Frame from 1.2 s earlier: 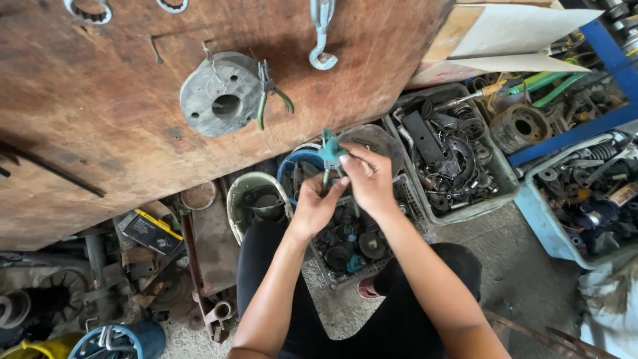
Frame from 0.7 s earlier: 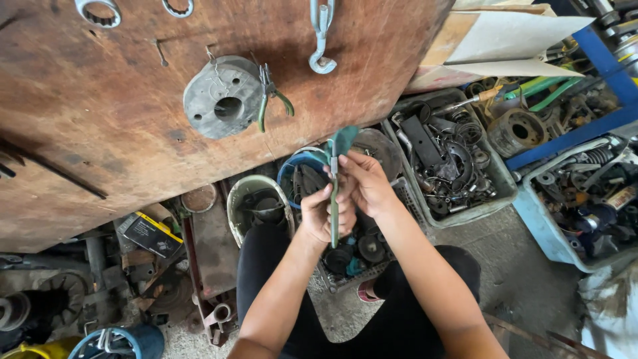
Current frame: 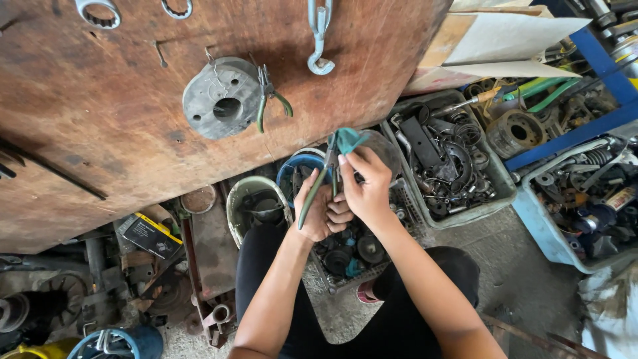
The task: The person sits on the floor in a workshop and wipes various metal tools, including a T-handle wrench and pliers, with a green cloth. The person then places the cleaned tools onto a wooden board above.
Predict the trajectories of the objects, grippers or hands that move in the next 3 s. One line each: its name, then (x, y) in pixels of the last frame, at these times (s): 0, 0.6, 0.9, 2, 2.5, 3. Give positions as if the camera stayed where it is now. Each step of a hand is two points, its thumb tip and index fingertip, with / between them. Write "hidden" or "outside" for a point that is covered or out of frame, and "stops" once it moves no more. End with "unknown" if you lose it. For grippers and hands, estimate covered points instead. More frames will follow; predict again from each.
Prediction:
green-handled pliers: (323, 175) (317, 175) (327, 188) (307, 151) (301, 143) (312, 158)
green cloth: (349, 140) (332, 149) (355, 131) (318, 169) (327, 161) (331, 154)
left hand: (312, 168)/(332, 199) (307, 162)/(322, 195) (320, 175)/(324, 204) (301, 149)/(315, 161) (297, 150)/(308, 158) (309, 163)/(315, 177)
right hand: (343, 158)/(344, 152) (334, 171)/(329, 162) (358, 150)/(361, 149) (320, 187)/(322, 179) (328, 178)/(328, 169) (327, 171)/(327, 161)

